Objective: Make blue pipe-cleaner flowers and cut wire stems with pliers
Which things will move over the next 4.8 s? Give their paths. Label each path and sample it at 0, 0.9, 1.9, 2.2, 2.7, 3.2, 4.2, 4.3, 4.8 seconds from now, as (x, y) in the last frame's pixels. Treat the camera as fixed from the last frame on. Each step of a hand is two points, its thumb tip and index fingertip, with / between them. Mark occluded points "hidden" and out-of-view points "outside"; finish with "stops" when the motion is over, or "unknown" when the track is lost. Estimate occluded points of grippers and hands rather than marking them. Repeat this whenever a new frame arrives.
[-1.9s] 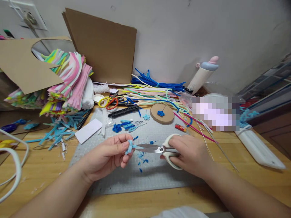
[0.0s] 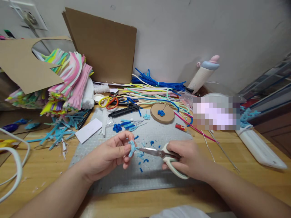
white-handled scissors: (165, 155) (177, 147) (178, 138) (176, 140) (179, 143) stops
light blue pipe-cleaner flower: (132, 148) (133, 151) (133, 142) stops
blue pipe-cleaner scraps: (144, 159) (144, 159) (144, 159) (144, 159) (144, 158) (149, 169) (143, 164) stops
left hand: (133, 145)/(132, 143) (136, 154)/(135, 152) (130, 145)/(137, 138) (146, 191)/(136, 158) (148, 164)/(135, 144) (144, 178)/(130, 150) (143, 166)/(134, 143) (142, 164)/(133, 142) (151, 169)/(137, 145)
right hand: (162, 166)/(173, 160) (179, 155)/(182, 148) (183, 144)/(185, 141) (179, 144)/(181, 142) (149, 145)/(140, 136) (162, 160)/(145, 147) (155, 146)/(136, 149) (153, 156)/(133, 158) (167, 141)/(147, 142)

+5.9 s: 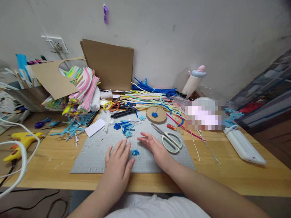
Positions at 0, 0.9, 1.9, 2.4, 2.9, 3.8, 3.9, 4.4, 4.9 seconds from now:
light blue pipe-cleaner flower: (128, 134) (128, 134) (128, 134) (128, 134) (128, 134) (128, 134) (128, 134) (129, 134) (134, 136)
black and magenta lighter: hidden hidden hidden hidden hidden (129, 101) (143, 118) (151, 132) (151, 136)
left hand: (132, 161)/(132, 145) (132, 157)/(134, 146) (50, 112)/(50, 113) (49, 109)/(26, 101) (118, 102)/(117, 103) (130, 100)/(131, 100) (143, 125)/(146, 125) (128, 129)/(128, 127) (140, 138)/(142, 139)
right hand: (150, 137)/(142, 134) (149, 135)/(143, 129) (148, 136)/(141, 133) (143, 138)/(140, 139) (143, 140)/(143, 139) (148, 129)/(137, 136) (150, 126)/(139, 134) (144, 130)/(146, 135) (141, 137)/(144, 140)

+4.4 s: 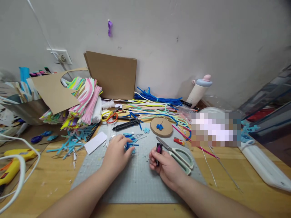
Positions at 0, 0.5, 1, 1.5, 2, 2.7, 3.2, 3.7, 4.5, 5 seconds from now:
light blue pipe-cleaner flower: (133, 151) (139, 155) (147, 161) (144, 157) (138, 150) (141, 160) (142, 160) stops
black and magenta lighter: (159, 152) (160, 157) (161, 149) (158, 145) (155, 152) (155, 156) (155, 157) (155, 155) (152, 154) (150, 154)
left hand: (132, 145)/(132, 143) (146, 160)/(149, 160) (145, 164)/(144, 157) (142, 159)/(140, 157) (136, 150)/(133, 149) (139, 158)/(136, 156) (140, 158)/(136, 157) (139, 156)/(136, 156) (136, 160)/(138, 163) (136, 160)/(138, 163)
right hand: (152, 149)/(153, 155) (148, 158)/(151, 161) (153, 150)/(153, 152) (149, 146)/(150, 148) (158, 142)/(150, 154) (152, 151)/(154, 154) (152, 151)/(154, 154) (154, 149)/(156, 155) (151, 153)/(154, 157) (149, 155)/(153, 158)

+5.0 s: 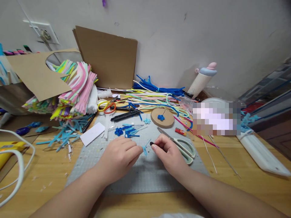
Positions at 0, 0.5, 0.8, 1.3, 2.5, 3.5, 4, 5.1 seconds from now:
light blue pipe-cleaner flower: (145, 150) (145, 149) (143, 148) (146, 155) (148, 157) (147, 151) (146, 147) (144, 146)
black and magenta lighter: (153, 145) (154, 144) (156, 144) (156, 147) (154, 153) (159, 144) (160, 153) (156, 146)
left hand: (138, 151)/(140, 154) (138, 149)/(141, 152) (142, 147)/(138, 147) (146, 154)/(141, 152) (146, 155)/(142, 153) (139, 151)/(142, 154) (139, 149)/(141, 151) (135, 143)/(140, 144)
right hand: (152, 145)/(156, 148) (153, 143)/(157, 147) (156, 143)/(158, 146) (155, 147)/(158, 149) (154, 152)/(155, 153) (152, 145)/(152, 143) (148, 153)/(149, 148) (152, 147)/(158, 147)

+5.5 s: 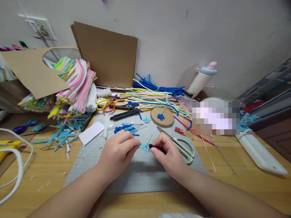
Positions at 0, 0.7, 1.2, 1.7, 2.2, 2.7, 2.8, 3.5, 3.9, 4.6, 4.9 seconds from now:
light blue pipe-cleaner flower: (145, 148) (146, 150) (148, 160) (149, 159) (148, 159) (142, 144) (142, 144) (148, 148) stops
black and magenta lighter: (155, 147) (156, 146) (158, 156) (159, 156) (155, 155) (154, 145) (158, 146) (164, 154) (159, 145) (156, 148) (158, 145)
left hand: (137, 144)/(141, 146) (144, 149)/(142, 151) (152, 166)/(147, 164) (152, 168)/(146, 168) (152, 161)/(146, 159) (133, 147)/(137, 148) (134, 147)/(138, 147) (140, 149)/(145, 149) (137, 147)/(144, 147) stops
right hand: (151, 148)/(156, 148) (154, 147)/(158, 146) (154, 160)/(159, 153) (155, 161)/(161, 155) (155, 159)/(158, 153) (153, 145)/(157, 146) (151, 149)/(156, 145) (153, 150)/(154, 151) (155, 146)/(158, 145) (154, 149)/(158, 150) (159, 144)/(160, 146)

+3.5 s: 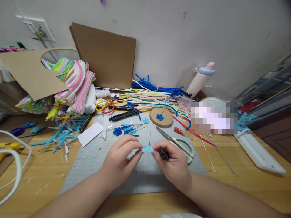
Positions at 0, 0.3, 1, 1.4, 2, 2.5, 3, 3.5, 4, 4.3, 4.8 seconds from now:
light blue pipe-cleaner flower: (147, 149) (146, 148) (147, 151) (146, 149) (150, 133) (149, 130) stops
black and magenta lighter: (163, 154) (158, 146) (155, 149) (157, 146) (173, 156) (171, 151) (160, 150) (166, 143) (167, 140) (168, 139) (159, 134)
dark blue pipe-cleaner flower: hidden hidden hidden hidden hidden (129, 134) (127, 133) (147, 140) (149, 149) (151, 149) (144, 141)
left hand: (139, 150)/(144, 150) (136, 148)/(143, 148) (138, 149)/(143, 150) (137, 148)/(142, 149) (145, 135)/(146, 137) (125, 131)/(125, 129) (129, 137)/(124, 138) (148, 146)/(142, 153) (146, 146)/(145, 146) (146, 147)/(144, 147) (138, 140)/(136, 140)
right hand: (152, 151)/(153, 152) (154, 147)/(158, 146) (153, 150)/(157, 151) (158, 145)/(159, 147) (179, 151)/(171, 152) (173, 142)/(169, 146) (163, 142)/(159, 147) (157, 141)/(157, 139) (157, 139)/(157, 142) (159, 138)/(158, 140) (160, 133)/(160, 137)

